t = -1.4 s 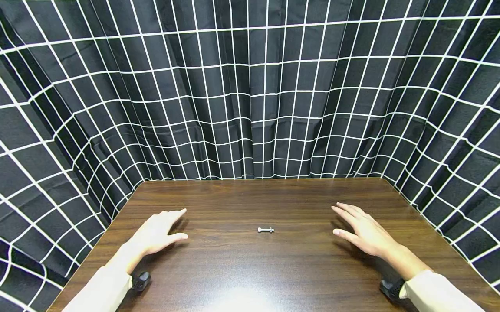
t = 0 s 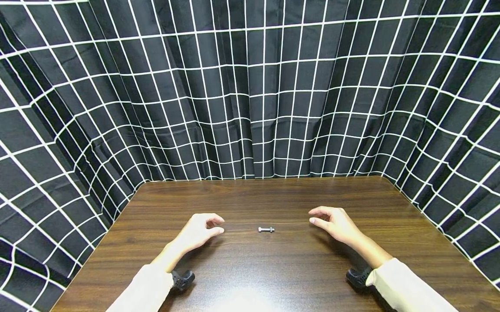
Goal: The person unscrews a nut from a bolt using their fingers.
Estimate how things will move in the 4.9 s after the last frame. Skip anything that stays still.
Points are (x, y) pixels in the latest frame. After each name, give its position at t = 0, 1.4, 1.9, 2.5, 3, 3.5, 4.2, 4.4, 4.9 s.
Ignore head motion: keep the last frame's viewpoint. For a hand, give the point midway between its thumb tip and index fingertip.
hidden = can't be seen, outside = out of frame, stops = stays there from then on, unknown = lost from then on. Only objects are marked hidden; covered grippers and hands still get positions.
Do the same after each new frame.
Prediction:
silver hex bolt: (265, 230) (265, 230) (265, 230) (265, 230) (265, 230) (265, 228) (267, 224) (266, 221) (265, 210)
small silver nut: (271, 230) (271, 230) (271, 230) (271, 230) (271, 230) (271, 228) (272, 224) (271, 221) (271, 210)
left hand: (227, 227) (248, 227) (257, 229) (268, 230) (268, 231) (266, 230) (267, 226) (266, 222) (265, 211)
right hand: (315, 217) (288, 225) (282, 227) (278, 230) (276, 231) (277, 230) (278, 226) (277, 222) (278, 211)

